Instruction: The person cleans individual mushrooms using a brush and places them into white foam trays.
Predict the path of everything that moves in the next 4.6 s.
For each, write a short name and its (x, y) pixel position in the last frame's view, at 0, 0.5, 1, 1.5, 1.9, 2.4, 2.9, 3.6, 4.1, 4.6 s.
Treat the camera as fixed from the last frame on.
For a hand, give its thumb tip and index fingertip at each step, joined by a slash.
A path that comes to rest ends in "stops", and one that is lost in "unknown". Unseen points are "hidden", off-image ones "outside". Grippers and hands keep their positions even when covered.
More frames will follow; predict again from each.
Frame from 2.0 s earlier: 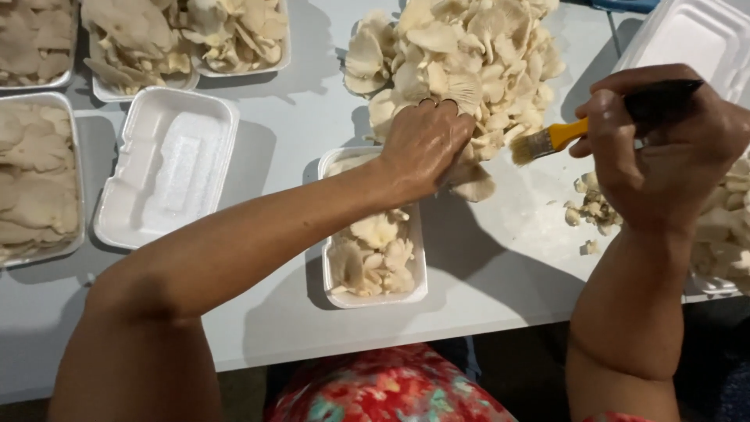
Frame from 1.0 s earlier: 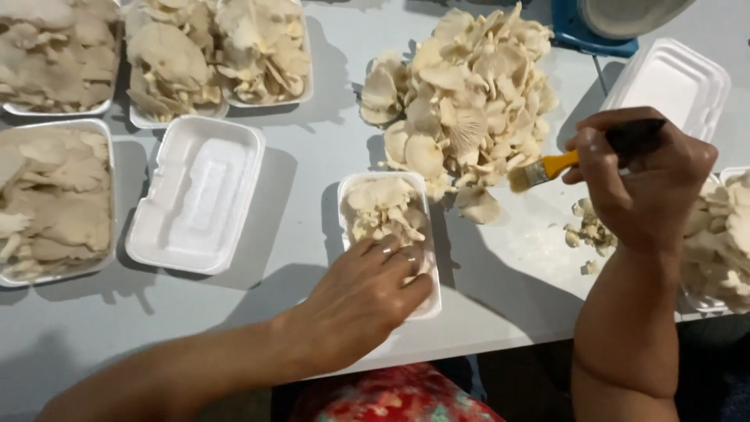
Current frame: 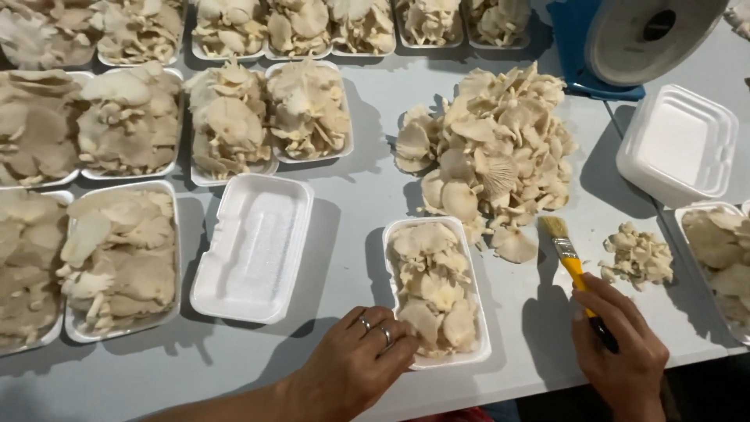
yellow-handled brush: (574, 271) (588, 263) (590, 266) (651, 181) (648, 205) (641, 210) (612, 216) (609, 221) (625, 234) (618, 237)
left hand: (414, 343)/(412, 341) (423, 331)/(436, 325) (427, 326)/(434, 318) (456, 299)/(472, 282) (536, 198)/(504, 209) (524, 199)/(507, 206) (446, 299)/(458, 275) (424, 323)/(444, 308) (483, 183)/(479, 202) (464, 162)/(475, 158)
right hand: (582, 308)/(576, 294) (594, 290)/(591, 281) (598, 294)/(598, 285) (723, 173)/(719, 159) (708, 166)/(691, 150) (698, 159)/(675, 150) (666, 160)/(649, 156) (666, 171)/(649, 161) (718, 201)/(651, 225) (682, 198)/(667, 184)

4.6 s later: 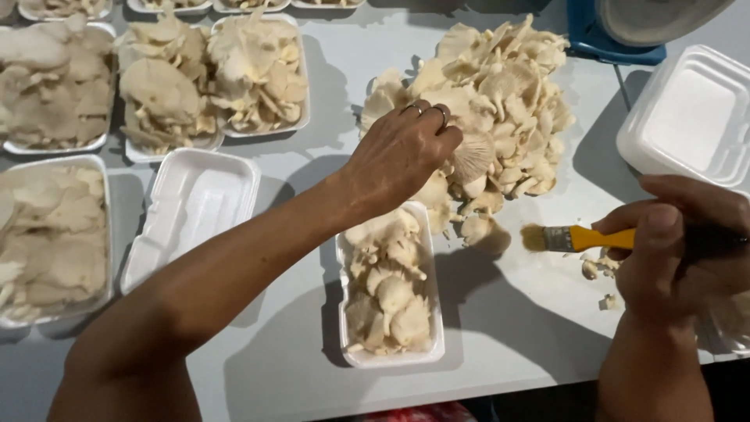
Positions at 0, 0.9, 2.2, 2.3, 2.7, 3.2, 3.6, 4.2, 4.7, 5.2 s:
yellow-handled brush: (589, 239) (544, 189) (595, 215) (594, 213) (611, 209) (604, 209) (599, 206) (577, 215) (573, 217) (574, 221)
small oyster mushroom: hidden hidden hidden hidden hidden hidden (557, 153) (396, 240) (372, 249) (373, 246)
left hand: (428, 140)/(439, 137) (359, 270)/(363, 256) (335, 211)/(361, 191) (349, 163)/(367, 155) (487, 163)/(480, 189) (549, 164)/(545, 165) (562, 149)/(556, 145) (395, 234)/(405, 230) (371, 237)/(382, 242) (373, 235)/(381, 218)
right hand: (669, 199)/(657, 178) (651, 180)/(610, 159) (683, 164)/(651, 161) (667, 156)/(648, 155) (665, 137)/(652, 149) (655, 136)/(643, 149) (648, 135)/(644, 147) (625, 151)/(619, 149) (622, 151)/(616, 149) (622, 156)/(618, 152)

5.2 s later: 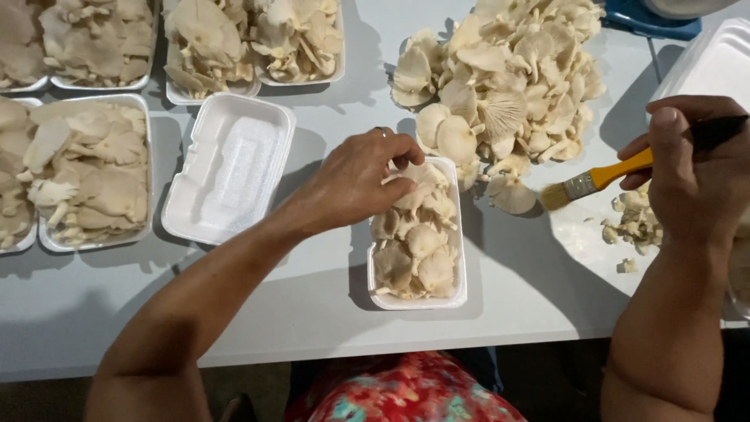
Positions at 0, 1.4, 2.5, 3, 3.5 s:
yellow-handled brush: (607, 176) (597, 171) (595, 173) (595, 175) (580, 183)
small oyster mushroom: hidden (485, 86) (390, 238) (391, 241) (401, 237)
left hand: (410, 181)/(417, 166) (489, 97)/(469, 101) (391, 242)/(393, 242) (396, 238)/(398, 234) (403, 218)/(413, 171)
right hand: (663, 107)/(656, 108) (653, 105)/(644, 112) (654, 117)/(639, 110) (659, 116)/(642, 111) (628, 120)/(623, 130)

